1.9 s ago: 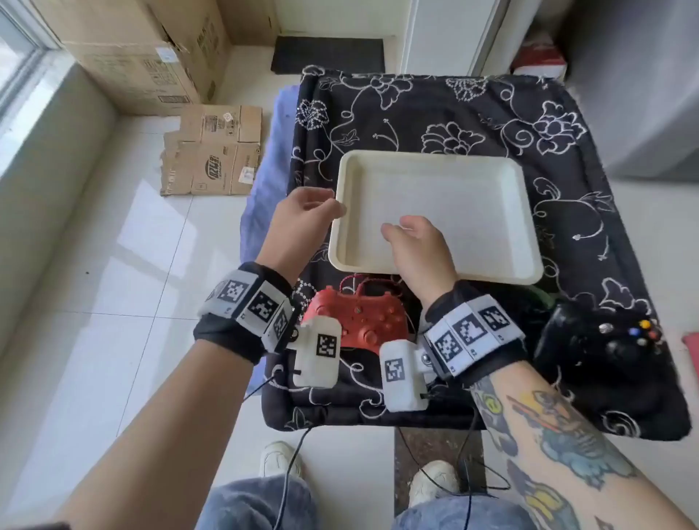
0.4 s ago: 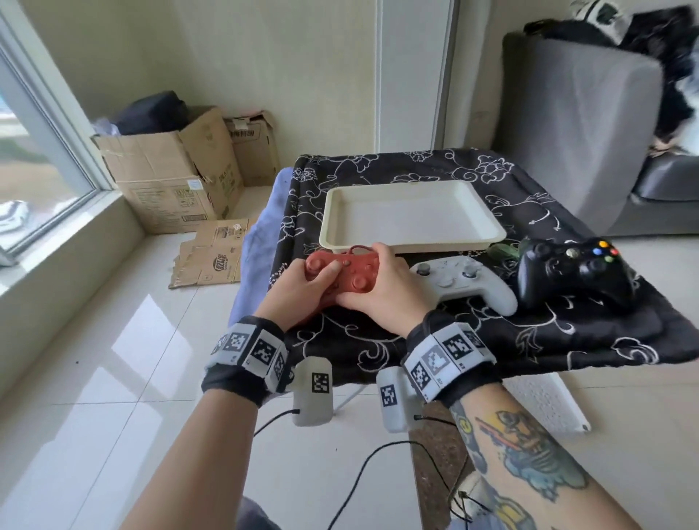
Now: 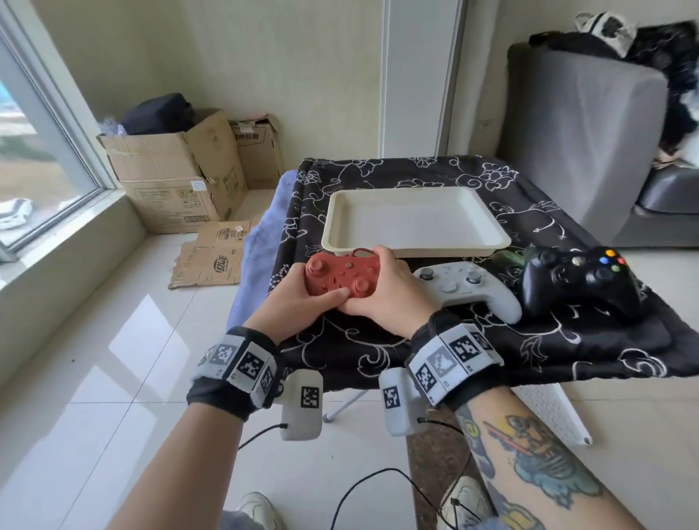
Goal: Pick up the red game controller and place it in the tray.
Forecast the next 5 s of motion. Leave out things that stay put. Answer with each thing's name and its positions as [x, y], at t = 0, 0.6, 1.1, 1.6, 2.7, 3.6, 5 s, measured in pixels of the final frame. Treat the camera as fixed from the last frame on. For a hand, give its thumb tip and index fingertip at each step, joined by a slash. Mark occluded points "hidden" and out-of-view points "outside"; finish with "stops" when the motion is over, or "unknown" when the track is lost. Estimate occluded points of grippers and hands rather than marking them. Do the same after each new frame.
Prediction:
red game controller: [342, 275] [344, 277] [352, 270] [353, 270] [366, 172] [366, 178] [373, 188]
left hand: [353, 292]/[337, 281] [337, 318]/[322, 267] [341, 309]/[328, 252] [340, 309]/[329, 254] [354, 209]/[343, 177] [352, 205]/[348, 185] [357, 212]/[336, 187]
right hand: [337, 306]/[372, 253] [352, 314]/[370, 242] [360, 307]/[377, 230] [358, 310]/[389, 233] [365, 207]/[387, 157] [371, 204]/[389, 159] [400, 207]/[404, 202]

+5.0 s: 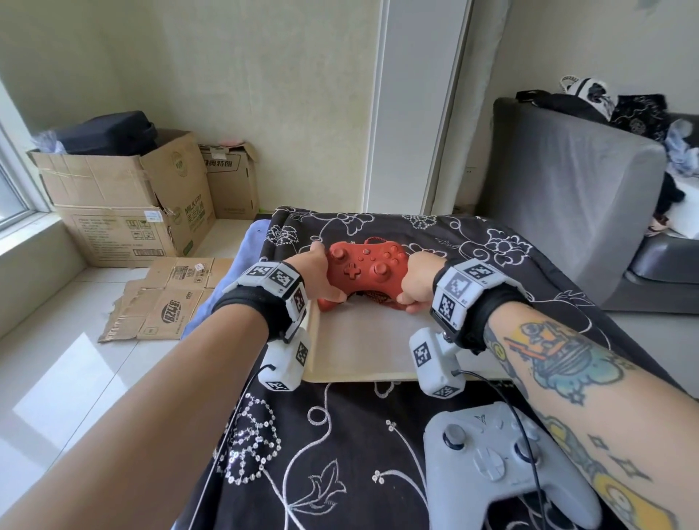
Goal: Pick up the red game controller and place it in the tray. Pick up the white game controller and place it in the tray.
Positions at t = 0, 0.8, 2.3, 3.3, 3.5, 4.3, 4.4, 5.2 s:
red game controller: [367, 269] [373, 272] [364, 253] stops
white game controller: [495, 457] [495, 457] [478, 453] [456, 461] [449, 459] [381, 303] [382, 300] [368, 285]
left hand: [344, 298]/[317, 258] [358, 293]/[341, 260] outside/[434, 466] [455, 464]/[410, 421] [455, 465]/[402, 416] [398, 311]/[370, 290] [396, 311]/[371, 294] [380, 298]/[348, 274]
right hand: [401, 295]/[408, 292] [410, 308]/[436, 295] [485, 458]/[518, 403] [469, 459]/[488, 409] [465, 453]/[478, 402] [377, 311]/[405, 287] [377, 306]/[403, 285] [362, 295]/[392, 267]

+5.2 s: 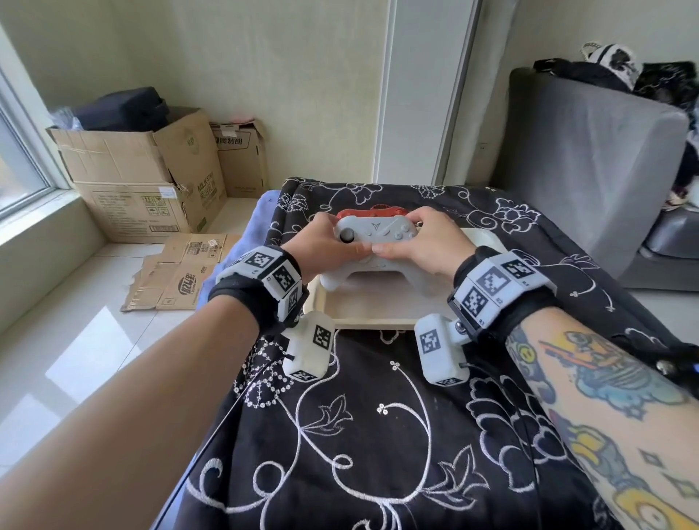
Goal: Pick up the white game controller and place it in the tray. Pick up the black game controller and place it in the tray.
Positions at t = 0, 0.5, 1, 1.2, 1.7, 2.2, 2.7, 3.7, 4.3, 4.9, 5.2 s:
black game controller: [668, 368] [668, 368] [668, 368] [668, 368] [668, 368] [668, 368] [668, 368] [649, 374] [641, 377] [431, 289] [391, 265]
left hand: [385, 249]/[355, 232] [375, 254]/[343, 228] [367, 261]/[338, 233] [367, 261]/[338, 233] [379, 256]/[343, 242] [357, 264]/[332, 231] [423, 291]/[411, 259] outside/[616, 399] [679, 394]/[644, 401] [435, 294]/[403, 301] [381, 257]/[368, 271]
right hand: [369, 250]/[398, 226] [370, 256]/[400, 227] [372, 259]/[403, 228] [375, 259]/[405, 224] [373, 275]/[400, 234] [390, 289]/[428, 230] [490, 328]/[527, 261] [681, 409]/[676, 373] [673, 412]/[684, 366] [441, 299]/[473, 263] [406, 245]/[422, 237]

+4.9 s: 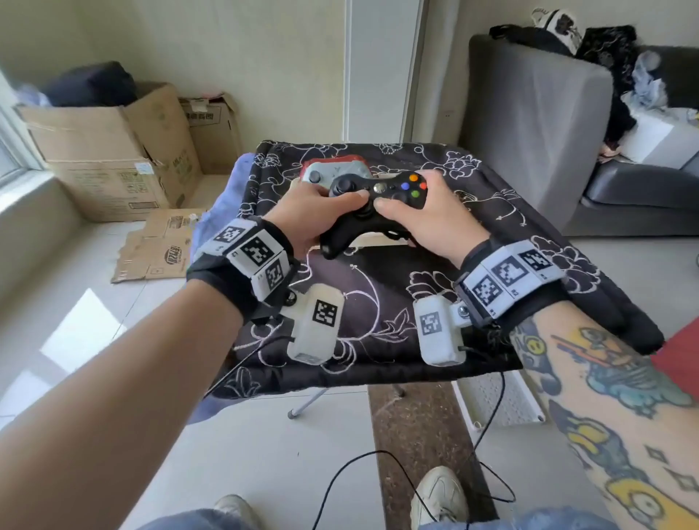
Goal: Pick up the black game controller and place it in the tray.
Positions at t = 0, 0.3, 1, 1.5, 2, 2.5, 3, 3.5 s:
black game controller: [376, 202] [348, 191] [343, 198] [340, 195] [339, 194] [339, 196] [339, 197] [339, 202]
left hand: [371, 193]/[354, 210] [336, 178]/[328, 192] [333, 177]/[317, 203] [330, 173]/[318, 192] [328, 176]/[318, 189] [327, 178]/[310, 180] [326, 183]/[308, 180] [327, 189]/[305, 181]
right hand: [378, 200]/[404, 180] [351, 162]/[370, 168] [338, 180]/[365, 177] [334, 193]/[362, 174] [333, 195]/[363, 171] [334, 201]/[364, 172] [334, 207]/[364, 173] [338, 231]/[360, 176]

